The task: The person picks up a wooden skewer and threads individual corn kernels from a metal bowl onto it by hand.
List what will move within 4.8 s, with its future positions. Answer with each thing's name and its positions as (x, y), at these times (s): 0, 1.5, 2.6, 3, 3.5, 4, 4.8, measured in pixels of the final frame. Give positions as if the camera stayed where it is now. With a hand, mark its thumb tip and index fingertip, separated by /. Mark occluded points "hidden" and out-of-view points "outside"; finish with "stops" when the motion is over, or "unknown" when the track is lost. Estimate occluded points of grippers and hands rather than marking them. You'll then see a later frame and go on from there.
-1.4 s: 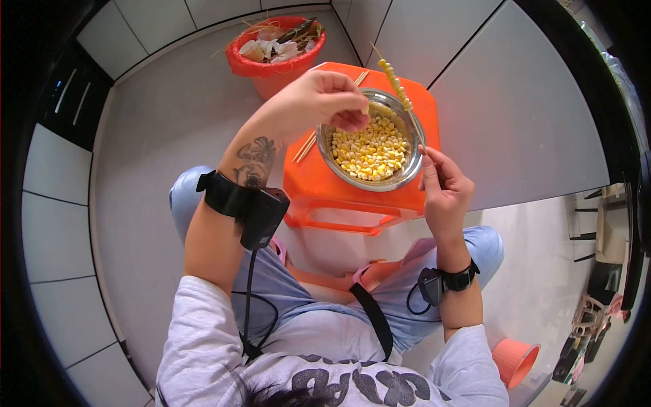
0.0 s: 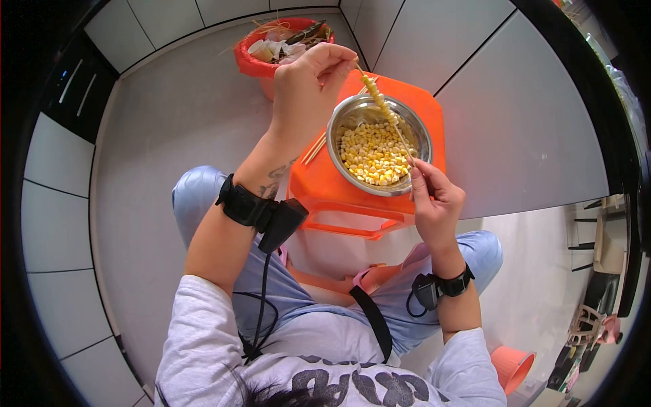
wooden skewer with corn kernels: (386, 109) (408, 106) (379, 104) stops
left hand: (351, 63)/(350, 57) (377, 128)/(374, 123) (341, 60)/(342, 52) (340, 60)/(341, 52) (340, 60)/(341, 52) (341, 62)/(342, 57) (333, 56)/(344, 60)
right hand: (413, 172)/(412, 162) (429, 165)/(427, 157) (413, 168)/(412, 156) stops

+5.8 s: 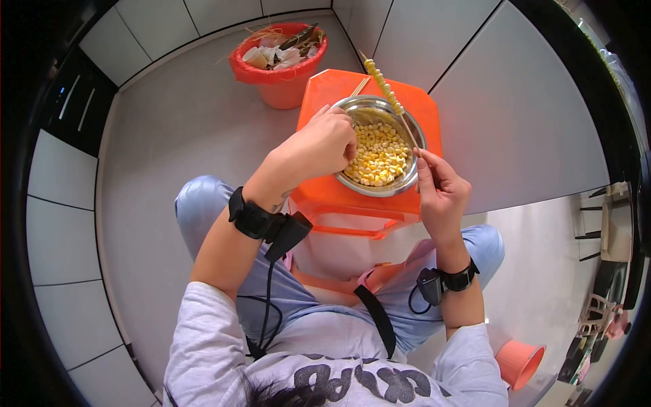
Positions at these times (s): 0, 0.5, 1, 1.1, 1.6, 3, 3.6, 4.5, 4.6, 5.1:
wooden skewer with corn kernels: (393, 99) (388, 99) (367, 108) (367, 109) (369, 108) (383, 104) (393, 100) (370, 106) stops
left hand: (343, 158)/(348, 154) (350, 122)/(352, 116) (320, 65)/(323, 54) (321, 66)/(324, 56) (324, 68)/(324, 59) (352, 90)/(355, 86) (347, 151)/(352, 146) (321, 64)/(331, 50) (324, 64)/(331, 51) (328, 66)/(332, 52)
right hand: (420, 161)/(419, 151) (418, 165)/(417, 155) (405, 170)/(403, 158) (405, 170)/(403, 159) (406, 170)/(405, 159) (414, 169)/(413, 157) (421, 163)/(420, 152) (408, 171)/(407, 159) stops

